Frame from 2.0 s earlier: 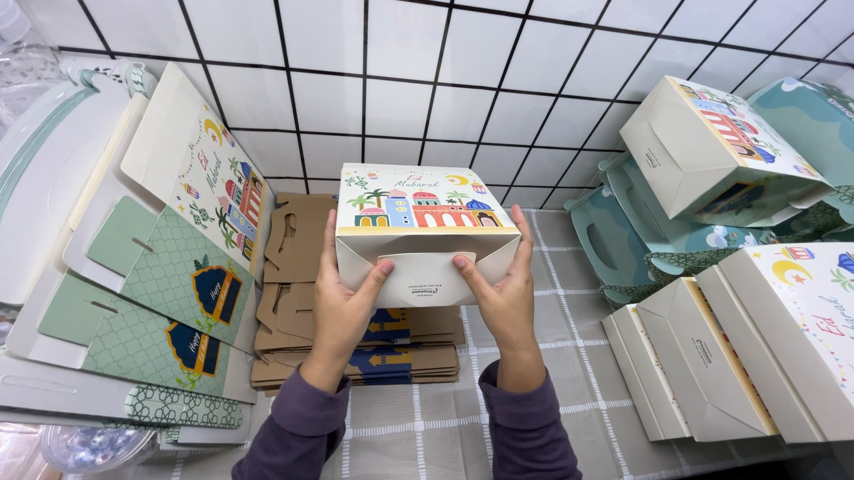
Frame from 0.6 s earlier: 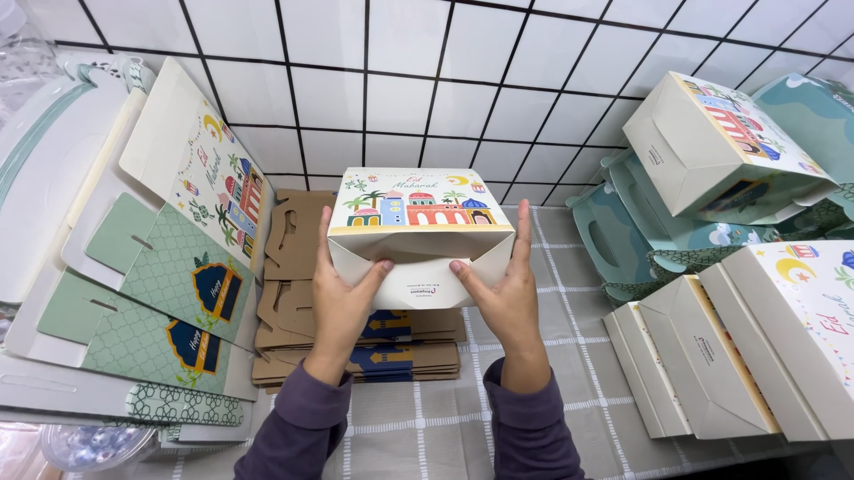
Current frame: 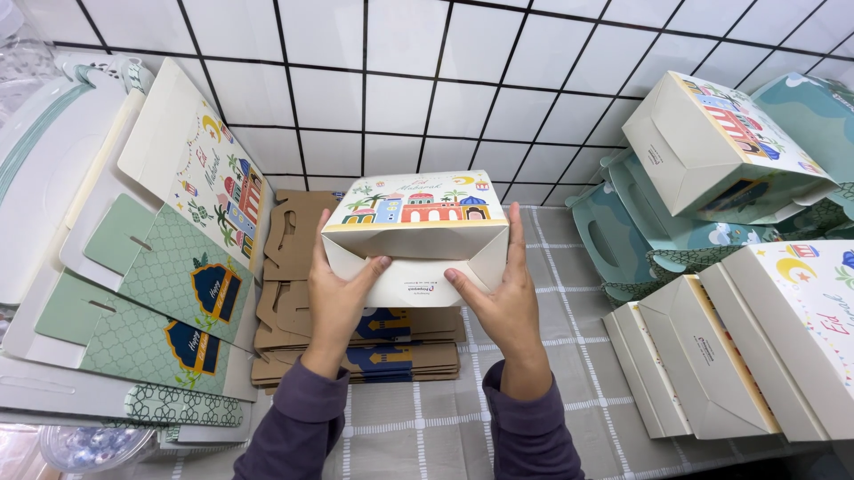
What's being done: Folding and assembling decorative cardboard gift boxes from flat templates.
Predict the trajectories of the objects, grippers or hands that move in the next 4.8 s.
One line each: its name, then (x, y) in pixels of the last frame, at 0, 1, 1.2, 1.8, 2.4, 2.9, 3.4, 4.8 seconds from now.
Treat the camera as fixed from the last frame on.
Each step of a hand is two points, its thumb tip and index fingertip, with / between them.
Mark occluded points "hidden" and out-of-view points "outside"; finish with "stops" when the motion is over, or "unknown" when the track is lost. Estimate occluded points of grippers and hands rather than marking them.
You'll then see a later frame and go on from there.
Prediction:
white and green Eid Mubarak gift box: (416, 237) (421, 265) (422, 258) (403, 281) (421, 257) (415, 279) (411, 285) (410, 272)
left hand: (393, 258)/(324, 208) (395, 332)/(384, 234) (395, 324)/(384, 232) (375, 283)/(333, 243) (368, 265)/(356, 231) (363, 273)/(362, 268) (361, 271)/(343, 245) (399, 306)/(372, 255)
right hand: (445, 274)/(523, 205) (435, 331)/(455, 234) (434, 320)/(455, 235) (446, 283)/(469, 263) (472, 266)/(502, 229) (485, 267)/(500, 259) (484, 270)/(501, 248) (456, 282)/(478, 233)

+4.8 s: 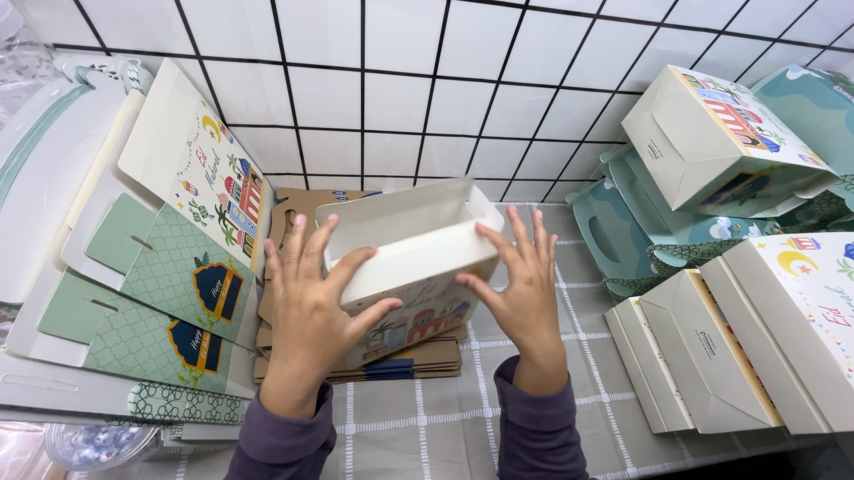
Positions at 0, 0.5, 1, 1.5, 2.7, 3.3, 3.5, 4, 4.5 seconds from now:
white and green Eid Mubarak gift box: (410, 269) (416, 263) (413, 236) (409, 233) (426, 306) (423, 301) (423, 300) (425, 299) (435, 295)
left hand: (398, 303)/(372, 253) (386, 302)/(339, 227) (431, 340)/(421, 257) (403, 301)/(378, 236) (368, 301)/(367, 270) (392, 323)/(367, 263) (399, 319)/(368, 264) (403, 317)/(368, 278) (408, 340)/(359, 234)
right hand: (456, 279)/(477, 230) (467, 262)/(469, 252) (456, 276)/(473, 224) (447, 273)/(452, 279) (516, 314)/(522, 297) (516, 288)/(513, 271) (507, 289)/(496, 281) (473, 327)/(494, 285) (504, 278)/(516, 243)

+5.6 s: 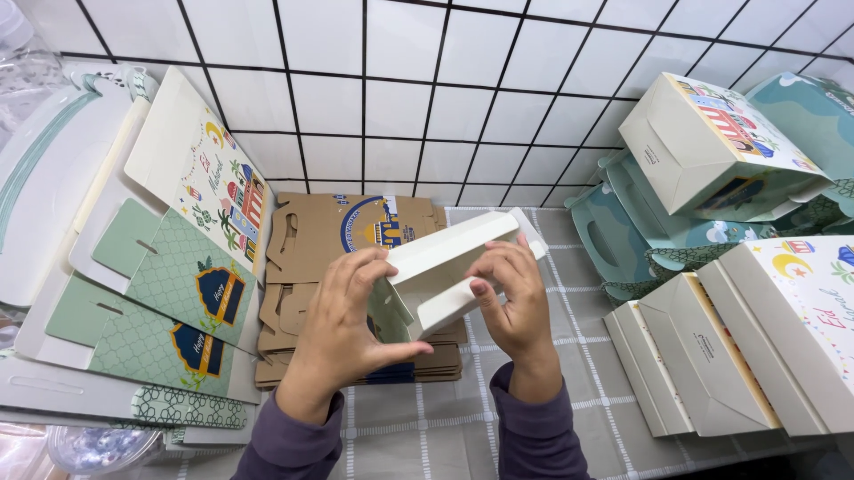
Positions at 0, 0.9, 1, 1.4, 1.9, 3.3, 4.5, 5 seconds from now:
white and green Eid Mubarak gift box: (447, 273) (460, 278) (460, 278) (457, 278) (457, 275) (416, 242) (438, 252) (446, 260)
left hand: (432, 351)/(393, 270) (435, 354)/(406, 292) (430, 351)/(404, 288) (421, 357)/(406, 275) (426, 347)/(400, 252) (431, 310)/(388, 238) (407, 307)/(378, 257) (416, 343)/(392, 284)
right hand: (477, 284)/(471, 280) (474, 286)/(471, 238) (475, 288)/(470, 243) (483, 295)/(487, 309) (474, 286)/(482, 279) (471, 275)/(482, 238) (509, 273)/(499, 253) (511, 271)/(524, 223)

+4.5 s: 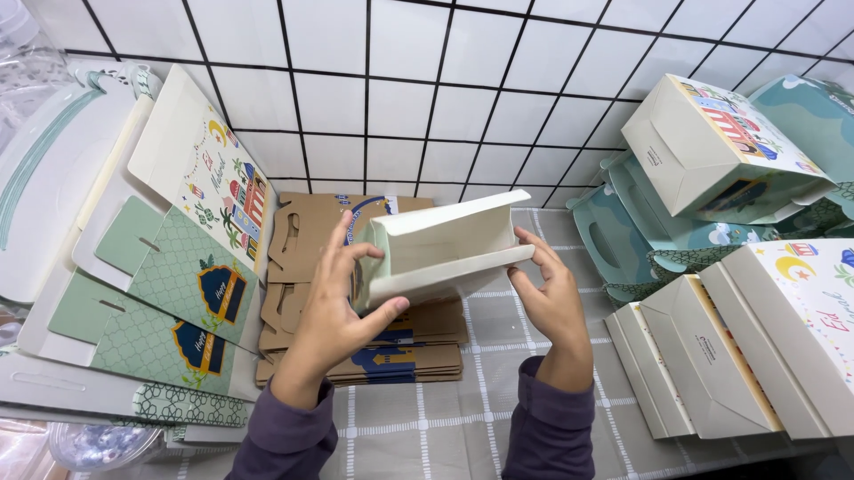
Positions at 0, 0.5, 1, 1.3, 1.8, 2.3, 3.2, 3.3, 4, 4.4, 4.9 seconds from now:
white and green Eid Mubarak gift box: (440, 252) (449, 259) (466, 282) (472, 285) (465, 276) (459, 273) (459, 261) (459, 261) (455, 260) (460, 269) (465, 274)
left hand: (410, 306)/(381, 256) (418, 342)/(395, 283) (435, 363)/(425, 284) (438, 367)/(432, 295) (438, 338)/(411, 256) (428, 332)/(400, 248) (413, 310)/(403, 297) (415, 307)/(408, 300) (415, 309)/(397, 268) (435, 321)/(411, 255) (449, 335)/(430, 270)
right hand: (511, 273)/(502, 253) (513, 271)/(527, 223) (514, 274)/(517, 268) (510, 287)/(504, 253) (515, 264)/(522, 254) (539, 252)/(536, 245) (518, 256)/(535, 242) (518, 254)/(537, 242) (515, 252)/(530, 234) (498, 268)/(485, 259) (461, 293)/(455, 278)

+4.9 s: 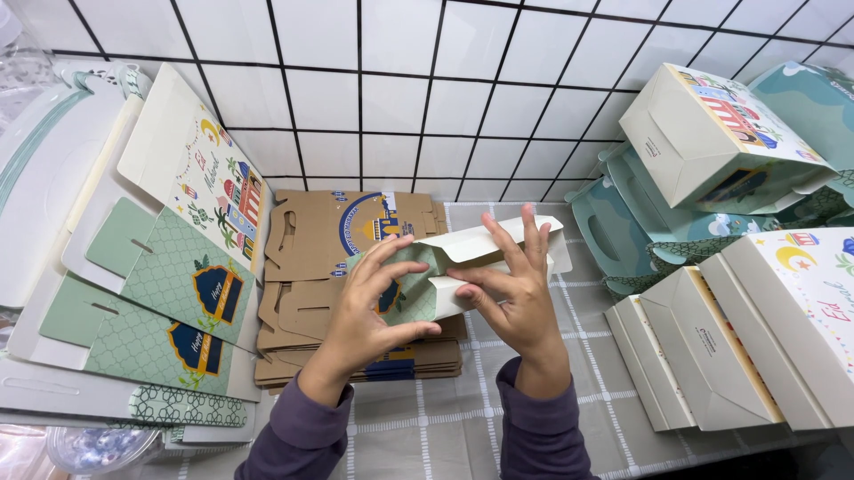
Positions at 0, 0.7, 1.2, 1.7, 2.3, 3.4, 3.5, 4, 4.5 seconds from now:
white and green Eid Mubarak gift box: (460, 269) (460, 271) (458, 276) (455, 264) (426, 256) (413, 263) (414, 263) (410, 260) (408, 259)
left hand: (445, 331)/(425, 266) (449, 330)/(435, 276) (454, 335)/(440, 274) (411, 324)/(408, 257) (364, 292)/(329, 205) (342, 267)/(346, 272) (340, 268)/(345, 273) (354, 281)/(360, 272) (335, 245)/(331, 220)
right hand: (456, 289)/(451, 273) (474, 269)/(471, 279) (458, 275)/(473, 255) (452, 279)/(466, 244) (524, 247)/(530, 226) (499, 274)/(510, 255) (499, 275)/(511, 257) (504, 245)/(470, 248) (469, 261)/(477, 239)

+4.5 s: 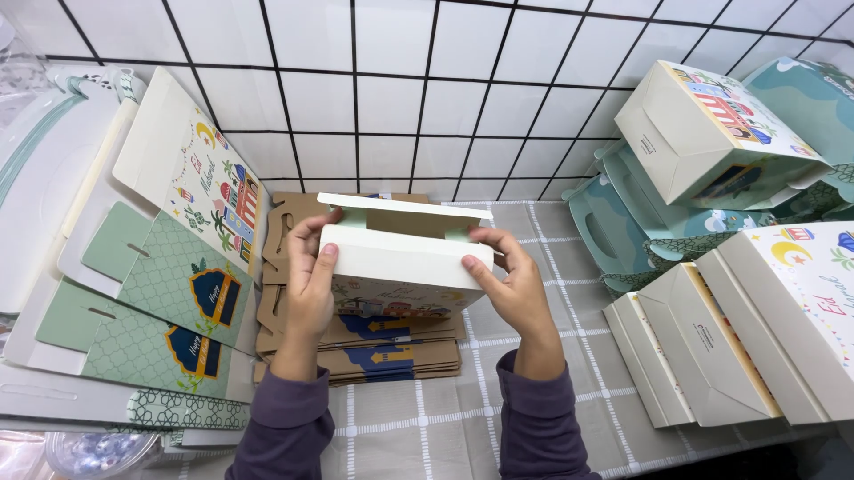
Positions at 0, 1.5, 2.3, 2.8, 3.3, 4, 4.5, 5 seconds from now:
white and green Eid Mubarak gift box: (404, 259) (431, 278) (435, 267) (445, 270) (444, 276) stops
left hand: (330, 246)/(327, 221) (366, 317)/(346, 220) (406, 332)/(364, 229) (418, 331)/(395, 260) (430, 339)/(409, 276) (436, 344)/(417, 276) (440, 348)/(422, 285) (440, 338)/(417, 279)
right hand: (465, 260)/(472, 238) (483, 308)/(498, 253) (457, 292)/(466, 251) (468, 280)/(464, 270) (473, 284)/(471, 275) (474, 270)/(499, 291) (469, 263)/(484, 243) (470, 270)/(466, 272)

